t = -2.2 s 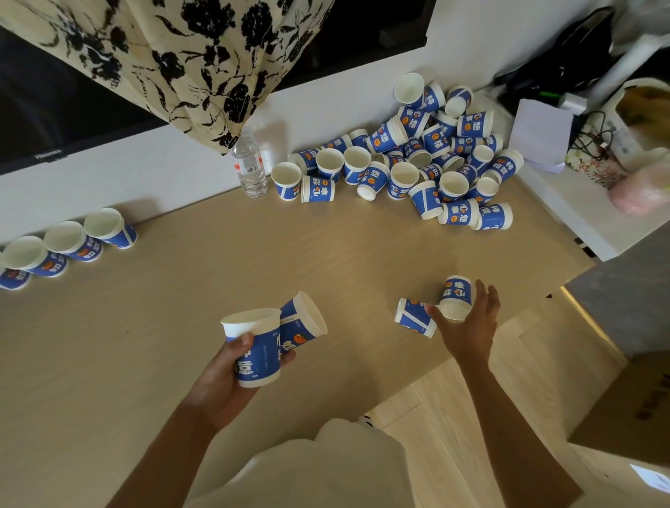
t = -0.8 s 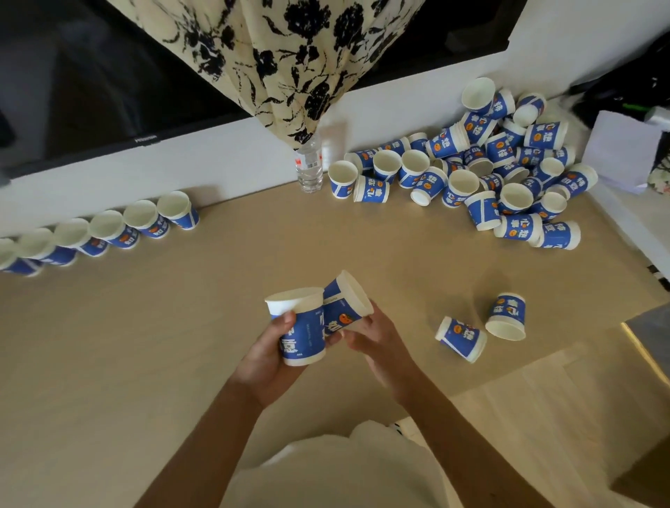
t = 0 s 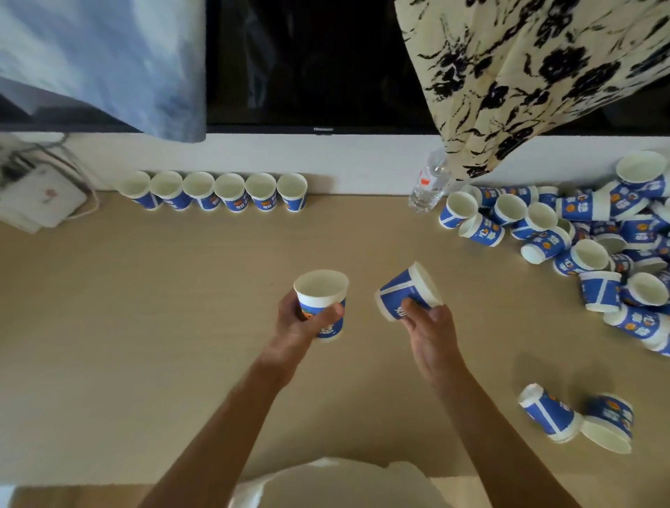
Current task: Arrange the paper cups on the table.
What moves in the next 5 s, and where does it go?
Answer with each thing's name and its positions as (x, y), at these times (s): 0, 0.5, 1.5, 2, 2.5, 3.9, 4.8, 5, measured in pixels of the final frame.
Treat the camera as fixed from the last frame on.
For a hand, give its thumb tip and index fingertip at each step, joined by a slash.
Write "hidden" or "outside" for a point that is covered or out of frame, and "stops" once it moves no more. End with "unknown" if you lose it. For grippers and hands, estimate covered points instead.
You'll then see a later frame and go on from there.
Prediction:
blue and white paper cup: (322, 302) (255, 274) (234, 276) (235, 281) (233, 279) (129, 226) (134, 216) (134, 216)
blue and white paper cup: (408, 292) (341, 215) (324, 191) stops
left hand: (342, 313)/(335, 289) (275, 286)/(252, 263) (251, 287)/(230, 266) (252, 291)/(230, 272) (249, 290)/(229, 271) (148, 231)/(117, 222) (157, 253)/(119, 247) (196, 270)/(172, 264)
right hand: (401, 303)/(400, 288) (327, 230)/(343, 211) (311, 206)/(328, 187) (310, 203)/(330, 182) (313, 201)/(333, 183) (232, 305)/(238, 268) (239, 301)/(252, 270) (234, 294)/(263, 271)

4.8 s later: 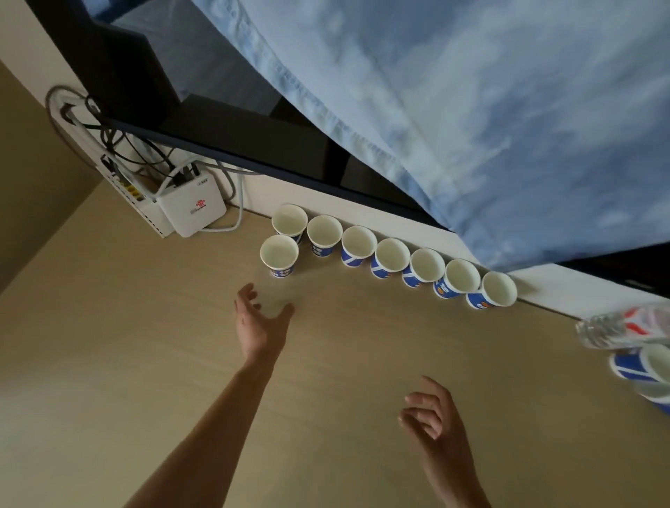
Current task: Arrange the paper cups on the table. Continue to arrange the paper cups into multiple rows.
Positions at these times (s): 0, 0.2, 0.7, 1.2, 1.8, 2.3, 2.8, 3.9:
blue and white paper cup: hidden hidden outside outside outside outside outside (577, 497)
left hand: (294, 307)/(254, 287) (351, 358)/(318, 335) outside/(520, 476) outside outside outside outside outside
right hand: (397, 418)/(416, 381) (411, 423)/(433, 389) outside/(579, 493) outside outside outside outside outside/(581, 482)

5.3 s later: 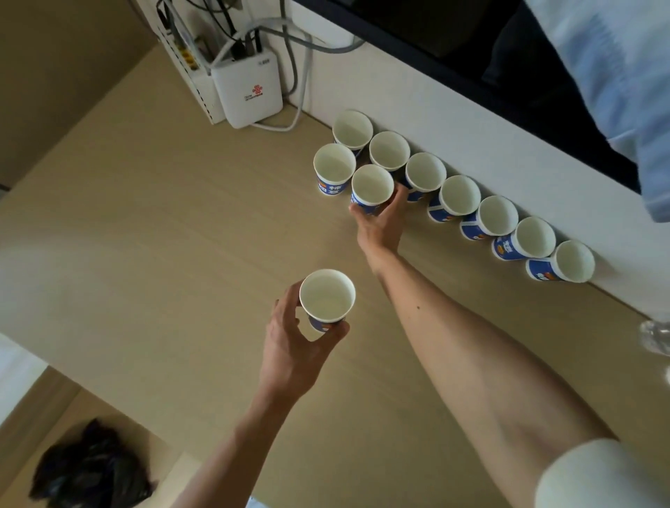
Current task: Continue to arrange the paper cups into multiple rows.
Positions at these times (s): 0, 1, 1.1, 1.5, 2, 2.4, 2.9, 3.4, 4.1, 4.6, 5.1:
blue and white paper cup: (327, 300) (417, 241) (418, 232) (408, 216) stops
left hand: (343, 324)/(318, 286) (387, 317)/(357, 268) (382, 321)/(357, 277) (370, 326)/(347, 288) (374, 332)/(352, 293) (453, 391)/(441, 353) outside outside outside outside outside
right hand: (353, 203)/(385, 186) (398, 252)/(422, 236) (397, 242)/(423, 228) (385, 228)/(419, 212) (389, 241)/(425, 226) (480, 378)/(507, 365) outside outside outside outside outside

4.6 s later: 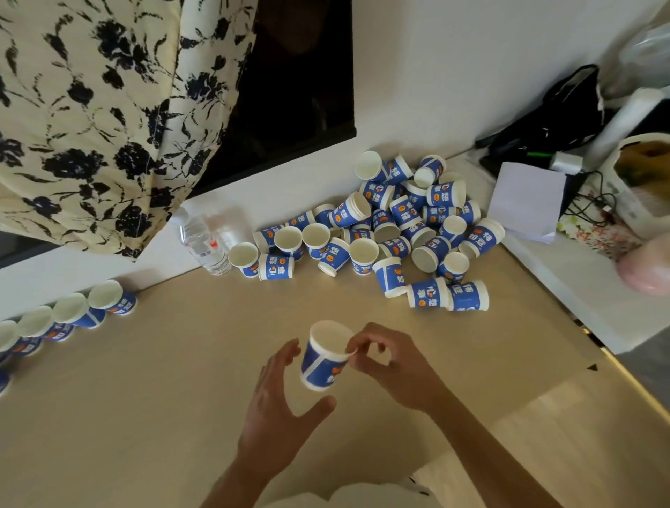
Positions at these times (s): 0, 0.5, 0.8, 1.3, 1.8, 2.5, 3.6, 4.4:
blue and white paper cup: (327, 355) (305, 379) (297, 387) (297, 388) (210, 407) outside outside outside
blue and white paper cup: (469, 296) (468, 296) (467, 296) (487, 305) (318, 324) (48, 384) (15, 364) (8, 367)
left hand: (333, 404)/(300, 345) (331, 399)/(307, 366) (324, 406)/(299, 374) (323, 407)/(299, 374) (242, 411)/(221, 398) outside outside outside
right hand: (353, 358)/(350, 353) (433, 294)/(447, 279) (468, 291)/(490, 294) (485, 307)/(489, 307) (314, 334)/(329, 298) (33, 405)/(58, 365) (10, 384)/(33, 353) outside/(8, 417)

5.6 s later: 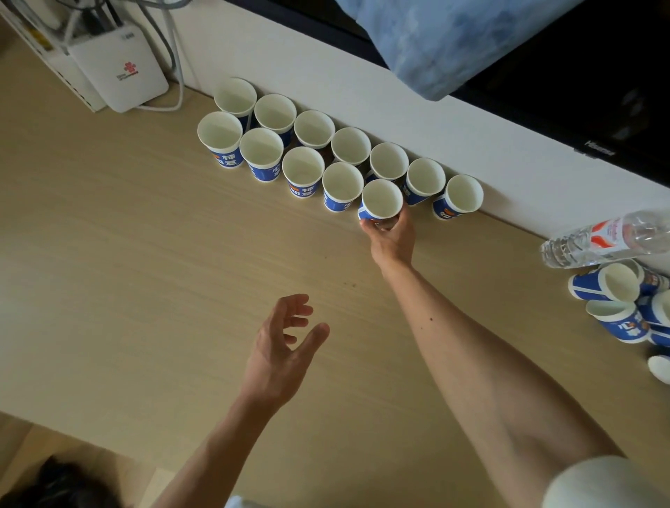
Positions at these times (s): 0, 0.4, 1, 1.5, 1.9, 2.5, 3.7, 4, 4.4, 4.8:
blue and white paper cup: (620, 320) (620, 320) (620, 320) (620, 320) (600, 319) (642, 394) (629, 444) (608, 446) (556, 431) (430, 383)
blue and white paper cup: (606, 284) (606, 284) (606, 284) (606, 284) (606, 284) (606, 284) (600, 283) (623, 339) (584, 356) (463, 271)
left hand: (325, 322)/(308, 299) (356, 329)/(339, 302) (603, 436)/(558, 385) outside/(646, 464) outside/(632, 474) outside/(642, 429) outside/(617, 419) (661, 487)/(598, 419) (605, 474)/(552, 409) (466, 417)/(431, 364)
right hand: (360, 218)/(387, 199) (391, 267)/(423, 245) (579, 412)/(604, 390) (616, 359)/(652, 322) (599, 349)/(632, 321) (646, 424)/outside (585, 297)/(621, 273) (603, 344)/(636, 318) (554, 370)/(585, 335) (437, 286)/(468, 260)

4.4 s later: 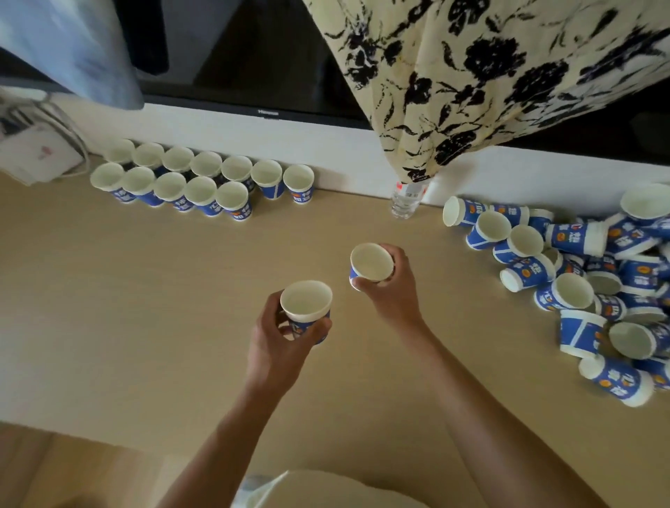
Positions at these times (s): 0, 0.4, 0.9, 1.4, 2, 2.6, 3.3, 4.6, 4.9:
blue and white paper cup: (308, 309) (192, 289) (152, 266) (155, 256) (191, 251) (285, 210) (288, 201) (317, 217) (317, 217)
blue and white paper cup: (370, 266) (278, 227) (265, 204) stops
left hand: (327, 324)/(307, 296) (224, 305)/(214, 282) (190, 286)/(178, 267) (195, 279)/(186, 260) (220, 273)/(210, 251) (228, 267)/(227, 254) (223, 264)/(225, 257) (518, 407)/(509, 380) (581, 455)/(570, 425)
right hand: (355, 283)/(376, 252) (265, 244)/(286, 219) (253, 216)/(278, 197) (257, 215)/(280, 198) (230, 285)/(238, 254) (284, 230)/(306, 212) (288, 223)/(310, 205) (580, 405)/(632, 398) (608, 404)/(629, 360)

